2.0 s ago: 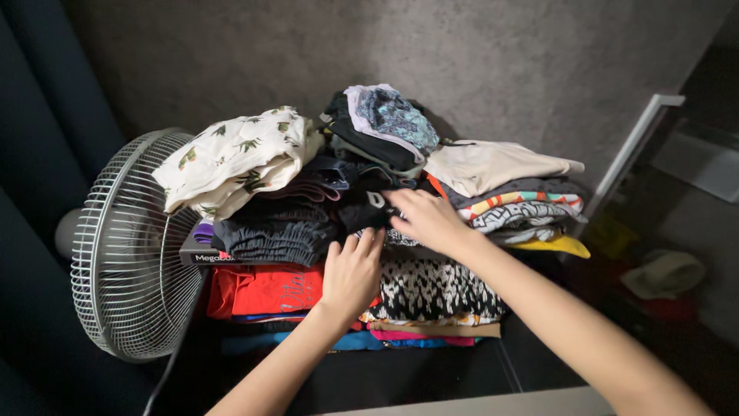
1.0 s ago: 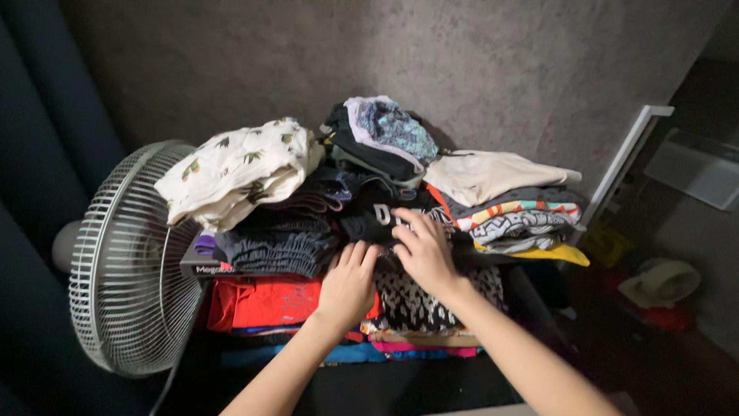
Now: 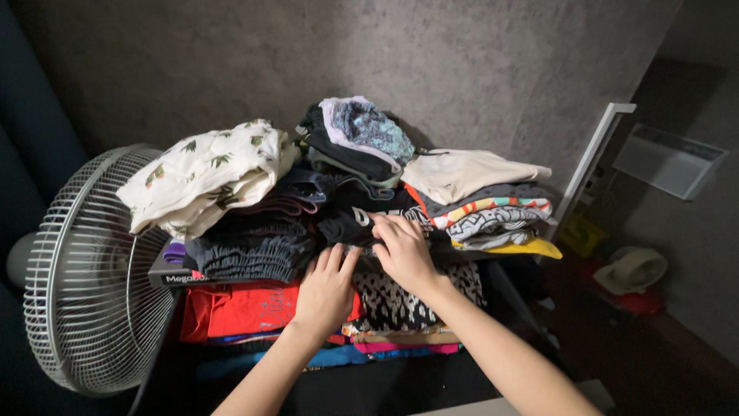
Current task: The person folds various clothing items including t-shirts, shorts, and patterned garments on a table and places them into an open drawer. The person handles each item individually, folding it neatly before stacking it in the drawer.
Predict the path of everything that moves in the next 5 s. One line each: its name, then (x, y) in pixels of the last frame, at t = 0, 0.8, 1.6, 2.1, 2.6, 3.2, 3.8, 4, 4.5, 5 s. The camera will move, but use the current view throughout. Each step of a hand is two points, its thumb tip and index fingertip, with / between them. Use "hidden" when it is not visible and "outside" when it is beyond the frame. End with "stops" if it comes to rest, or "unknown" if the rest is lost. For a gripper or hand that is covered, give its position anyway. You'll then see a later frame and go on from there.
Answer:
black T-shirt with white lettering: (369, 222) (372, 226) (368, 224) (369, 210) (352, 236) (355, 244) (355, 304) (341, 309) (303, 309) (301, 318)
left hand: (345, 285)/(357, 247) (364, 269)/(371, 246) (370, 267)/(366, 252) (370, 263)/(371, 230) (334, 233)/(346, 226) (284, 221)/(313, 214) (284, 215)/(341, 224) (289, 238)/(327, 254) (296, 252)/(322, 245) (258, 241)/(273, 257)
right hand: (376, 245)/(371, 220) (390, 233)/(395, 225) (381, 242)/(388, 231) (399, 216)/(406, 208) (379, 260)/(379, 253) (360, 295)/(356, 285) (352, 236)/(348, 228) (359, 225)/(355, 219) (278, 244)/(289, 196) (289, 321)/(291, 294)

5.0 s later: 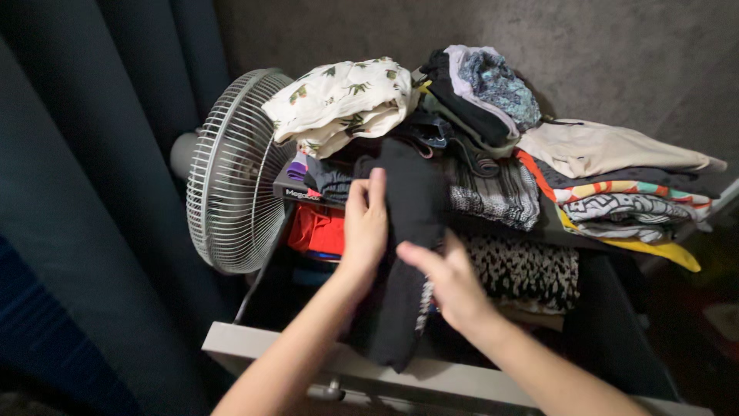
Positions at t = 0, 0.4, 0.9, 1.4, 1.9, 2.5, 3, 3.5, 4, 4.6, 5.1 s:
black T-shirt with white lettering: (406, 248) (418, 258) (423, 255) (363, 291) (382, 309) (385, 293) (388, 287) (389, 286) (383, 284) (379, 267) (376, 254)
left hand: (379, 170)/(385, 189) (377, 246)/(385, 239) (382, 232)/(384, 219) (364, 280)/(374, 265) (377, 249)/(394, 264) (375, 243)/(390, 265) (353, 231)/(378, 241) (361, 240)/(384, 247) (328, 232)/(355, 240) (340, 229)/(329, 229) (325, 200)/(327, 195)
right hand: (403, 246)/(402, 225) (463, 235)/(435, 233) (457, 242)/(455, 211) (364, 298)/(348, 254) (400, 262)/(369, 275) (400, 253)/(382, 265) (424, 243)/(405, 252) (419, 242)/(394, 250) (430, 242)/(403, 250) (432, 236)/(418, 245) (431, 217)/(415, 220)

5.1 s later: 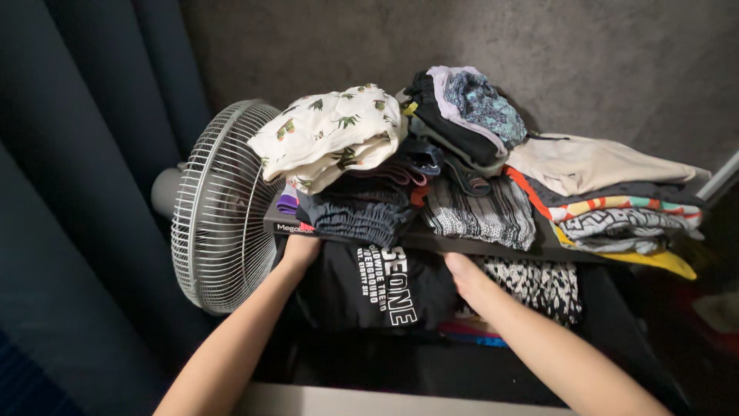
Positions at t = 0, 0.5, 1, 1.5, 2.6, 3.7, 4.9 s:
black T-shirt with white lettering: (375, 283) (379, 277) (378, 275) (376, 281) (374, 273) (369, 268) (377, 276)
left hand: (319, 230)/(320, 224) (332, 218)/(329, 213) (310, 231)/(310, 232) (327, 219)/(337, 218) (313, 236)/(315, 224) (342, 238)/(337, 239) (318, 250)/(313, 249)
right hand: (430, 242)/(414, 246) (440, 226)/(431, 230) (439, 233)/(435, 236) (439, 238)/(410, 243) (436, 248)/(442, 243) (397, 246)/(399, 244) (436, 243)/(432, 240)

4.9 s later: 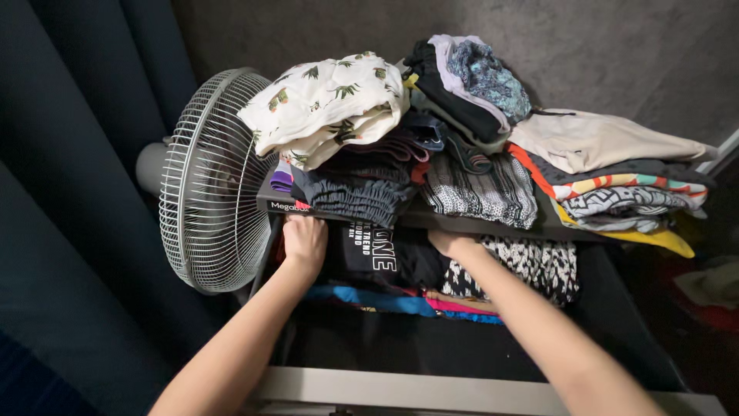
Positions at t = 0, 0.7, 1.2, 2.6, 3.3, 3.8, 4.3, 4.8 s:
left hand: (312, 230)/(307, 229) (364, 246)/(344, 216) (362, 245)/(342, 215) (409, 327)/(431, 314) (301, 311)/(289, 316) (306, 335)/(307, 332) (301, 327)/(306, 327) (300, 317)/(306, 310)
right hand: (432, 223)/(428, 220) (415, 231)/(415, 224) (438, 231)/(430, 222) (430, 234)/(430, 227) (375, 286)/(364, 279) (293, 219)/(293, 209) (289, 252)/(286, 234) (341, 235)/(340, 227)

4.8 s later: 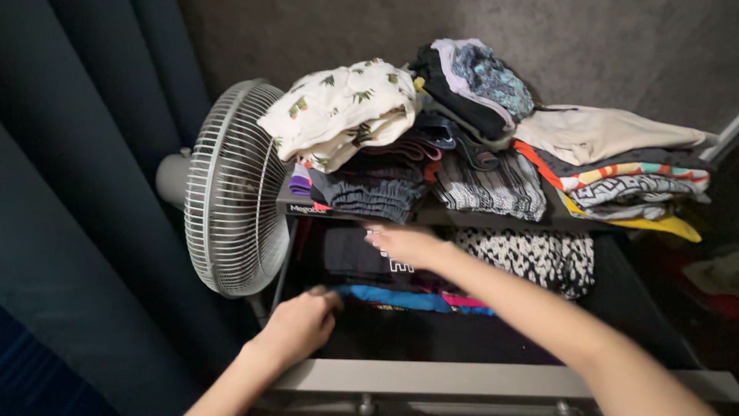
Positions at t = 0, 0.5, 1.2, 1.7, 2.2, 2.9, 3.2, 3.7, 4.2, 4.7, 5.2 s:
black-and-white striped patterned top: (491, 188) (491, 188) (491, 188) (491, 188) (495, 181) (495, 191) (483, 204) (489, 247) (492, 258) (512, 266) (468, 256)
left hand: (329, 317)/(334, 310) (377, 280)/(378, 239) (372, 261)/(402, 231) (380, 297)/(404, 238) (472, 284)/(469, 257) (485, 202)/(497, 222) (477, 212)/(482, 227) (457, 274)/(467, 290) (438, 260)/(444, 278) (576, 252)/(514, 176) (523, 218)/(497, 200)
right hand: (364, 237)/(362, 230) (393, 243)/(397, 237) (486, 269)/(475, 258) (520, 212)/(516, 183) (514, 206)/(508, 190) (523, 223)/(511, 204) (485, 168)/(489, 106) (489, 170)/(487, 120) (511, 278)/(493, 243) (585, 201)/(540, 191) (487, 239)/(479, 209)

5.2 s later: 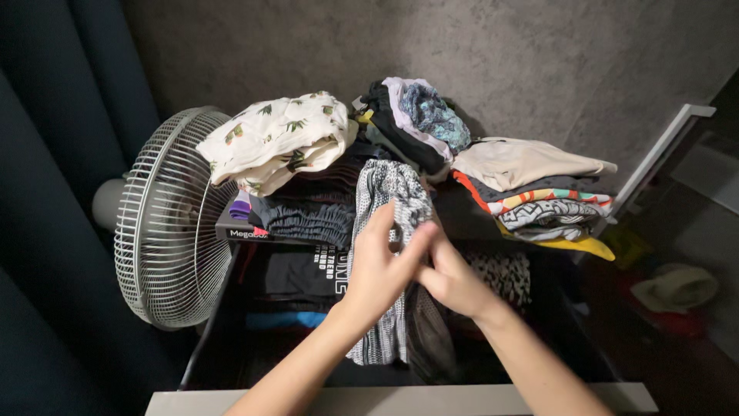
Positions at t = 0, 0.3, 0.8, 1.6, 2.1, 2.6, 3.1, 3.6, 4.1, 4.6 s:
black-and-white striped patterned top: (393, 266) (399, 272) (399, 287) (364, 285) (348, 284) (352, 276) (346, 273) (340, 269) (343, 270) (347, 271)
left hand: (428, 228)/(410, 212) (410, 223)/(406, 246) (382, 242)/(402, 235) unknown
right hand: (407, 249)/(402, 223) (418, 227)/(425, 190) (434, 221)/(409, 200) (420, 250)/(414, 244) (421, 283)/(402, 279) (462, 260)/(449, 264) (417, 289)/(410, 266) (418, 305)/(420, 292) (530, 222)/(515, 244) (566, 215)/(551, 243)

